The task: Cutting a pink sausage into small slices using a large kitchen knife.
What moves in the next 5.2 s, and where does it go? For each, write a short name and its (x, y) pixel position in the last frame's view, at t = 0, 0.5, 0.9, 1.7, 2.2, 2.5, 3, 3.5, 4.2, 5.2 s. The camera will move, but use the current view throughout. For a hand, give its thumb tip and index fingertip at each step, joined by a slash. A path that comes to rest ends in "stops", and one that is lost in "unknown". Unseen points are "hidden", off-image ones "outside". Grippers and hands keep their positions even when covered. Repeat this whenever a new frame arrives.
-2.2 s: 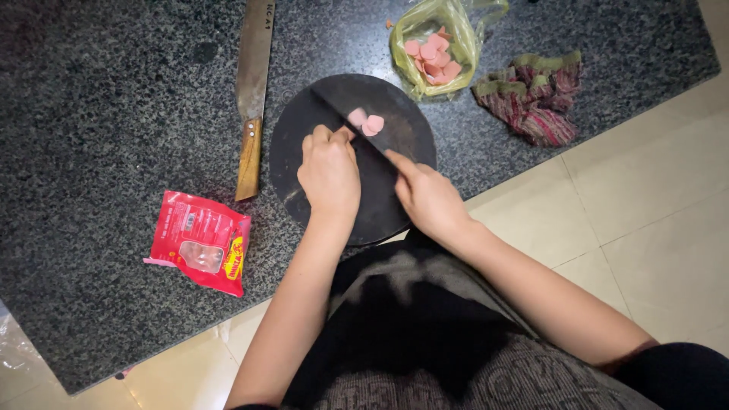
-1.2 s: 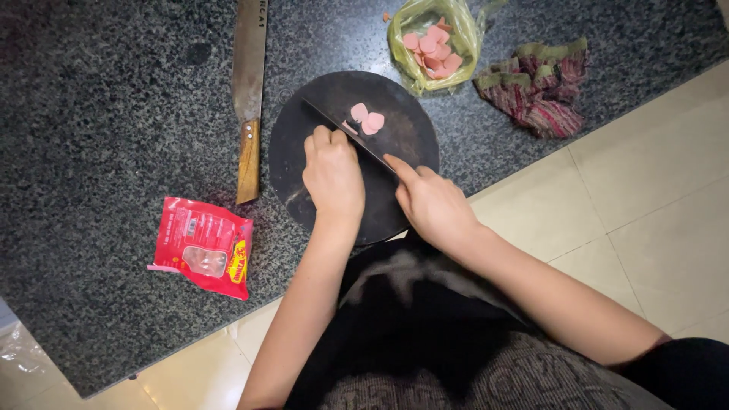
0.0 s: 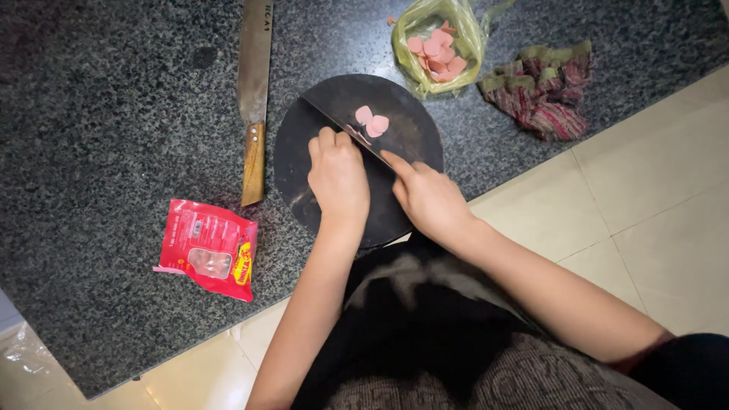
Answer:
dark-bladed kitchen knife: (355, 138) (361, 145) (364, 148) (388, 129) (352, 149) (358, 137) (362, 138) (371, 147) (345, 120) (369, 146)
pink sausage: (346, 136) (347, 137) (347, 136) (351, 135) (312, 154) (322, 150) (351, 130) (352, 131) hidden hidden
left hand: (350, 146)/(349, 146) (353, 145)/(349, 147) (351, 147)/(348, 148) (353, 143)/(351, 141) (310, 168)/(307, 156) (319, 163)/(317, 151) (354, 137)/(352, 131) (353, 137)/(352, 138) stops
right hand: (398, 182)/(387, 151) (407, 190)/(394, 159) (410, 193)/(396, 161) (429, 182)/(418, 156) (399, 196)/(384, 170) (404, 180)/(391, 155) (406, 184)/(396, 151) (414, 195)/(406, 164) (385, 168)/(378, 137) (410, 196)/(400, 162)

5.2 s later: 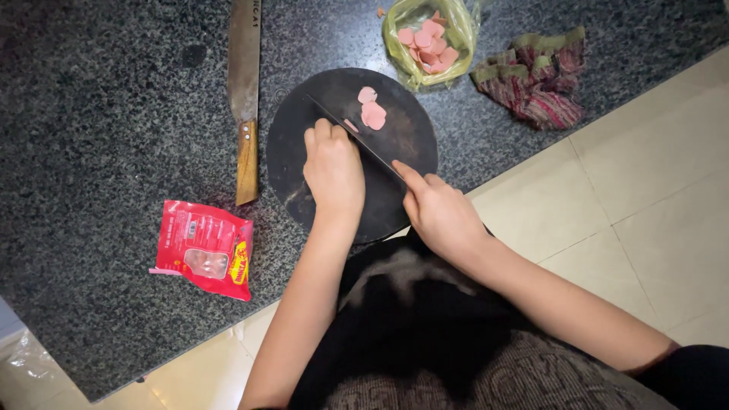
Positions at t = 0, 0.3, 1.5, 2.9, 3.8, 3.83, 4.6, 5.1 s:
dark-bladed kitchen knife: (364, 146) (350, 132) (334, 116) (372, 144) (354, 132) (351, 131) (363, 146) (337, 119)
right hand: (409, 195)/(398, 161) (393, 179)/(384, 147) (379, 163)/(368, 132) (417, 193)/(406, 164) (397, 181)/(387, 150) (394, 178)/(384, 147) (410, 195)/(399, 163) (382, 168)/(372, 138)

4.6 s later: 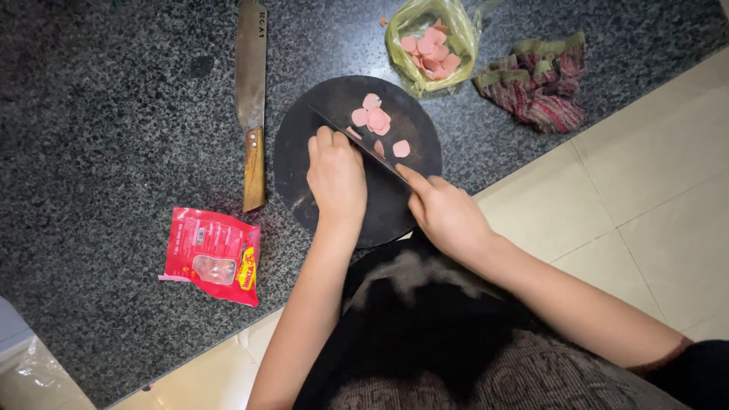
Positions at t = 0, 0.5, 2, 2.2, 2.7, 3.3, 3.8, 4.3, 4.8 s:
dark-bladed kitchen knife: (366, 149) (341, 125) (373, 156) (357, 142) (355, 140) (346, 133) (367, 153) (351, 140) (341, 140)
right hand: (413, 196)/(402, 165) (386, 171)/(375, 142) (419, 200)/(407, 168) (404, 188)/(392, 158) (402, 186)/(389, 155) (389, 175)/(378, 147) (416, 199)/(403, 168) (397, 182)/(384, 154) (383, 176)/(369, 150)

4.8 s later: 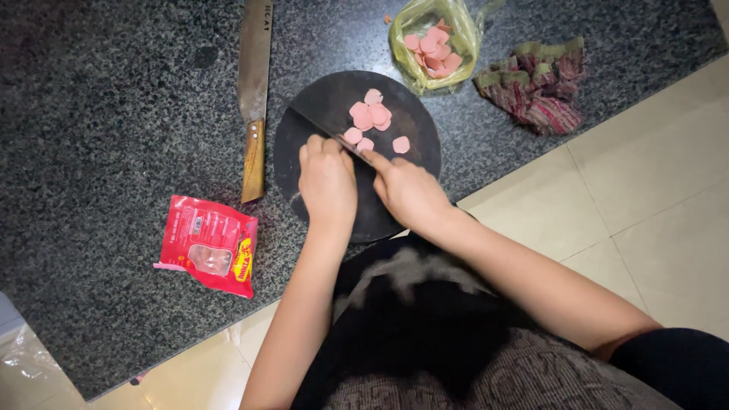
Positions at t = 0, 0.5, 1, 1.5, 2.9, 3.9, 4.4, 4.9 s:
dark-bladed kitchen knife: (337, 139) (331, 136) (367, 116) (359, 140) (356, 145) (357, 148) (338, 130) (357, 144)
left hand: (343, 151)/(340, 148) (341, 155)/(339, 147) (340, 146)/(341, 131) (345, 140)/(344, 140) stops
right hand: (379, 177)/(366, 150) (373, 172)/(361, 145) (406, 160)/(396, 136) (405, 185)/(396, 154) (405, 189)/(392, 157) (408, 192)/(394, 161) (384, 170)/(371, 142) (407, 191)/(394, 159)

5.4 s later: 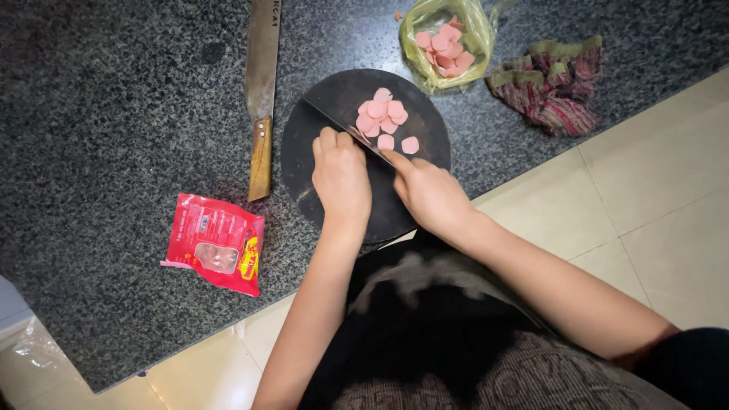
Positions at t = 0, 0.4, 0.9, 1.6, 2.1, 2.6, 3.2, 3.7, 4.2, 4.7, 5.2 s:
dark-bladed kitchen knife: (354, 137) (349, 126) (372, 148) (352, 130) (366, 144) (349, 131) (372, 151) (338, 121) (372, 151) (338, 122) (379, 154)
right hand: (399, 180)/(387, 149) (390, 171)/(380, 143) (420, 194)/(408, 162) (394, 174)/(384, 145) (414, 191)/(401, 160) (393, 175)/(382, 145) (420, 196)/(407, 165) (384, 167)/(372, 140) (422, 195)/(409, 164) (384, 165)/(372, 138) (428, 199)/(414, 169)

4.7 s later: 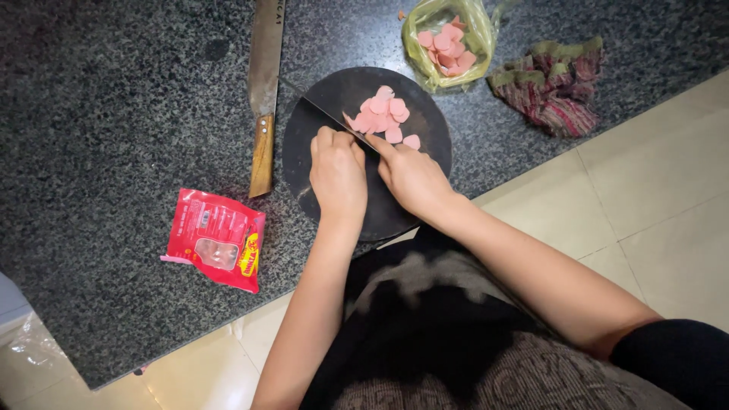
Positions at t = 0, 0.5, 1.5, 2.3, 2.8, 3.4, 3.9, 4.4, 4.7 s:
dark-bladed kitchen knife: (338, 121) (378, 153) (374, 126) (352, 137) (362, 146) (344, 133) (370, 154) (344, 133) (352, 140)
right hand: (384, 165)/(372, 137) (428, 199)/(414, 169) (416, 179)/(404, 152) (397, 180)/(385, 151) (412, 192)/(398, 161) (389, 174)/(378, 146) (421, 199)/(407, 169) (390, 175)/(378, 147) (400, 181)/(386, 154)

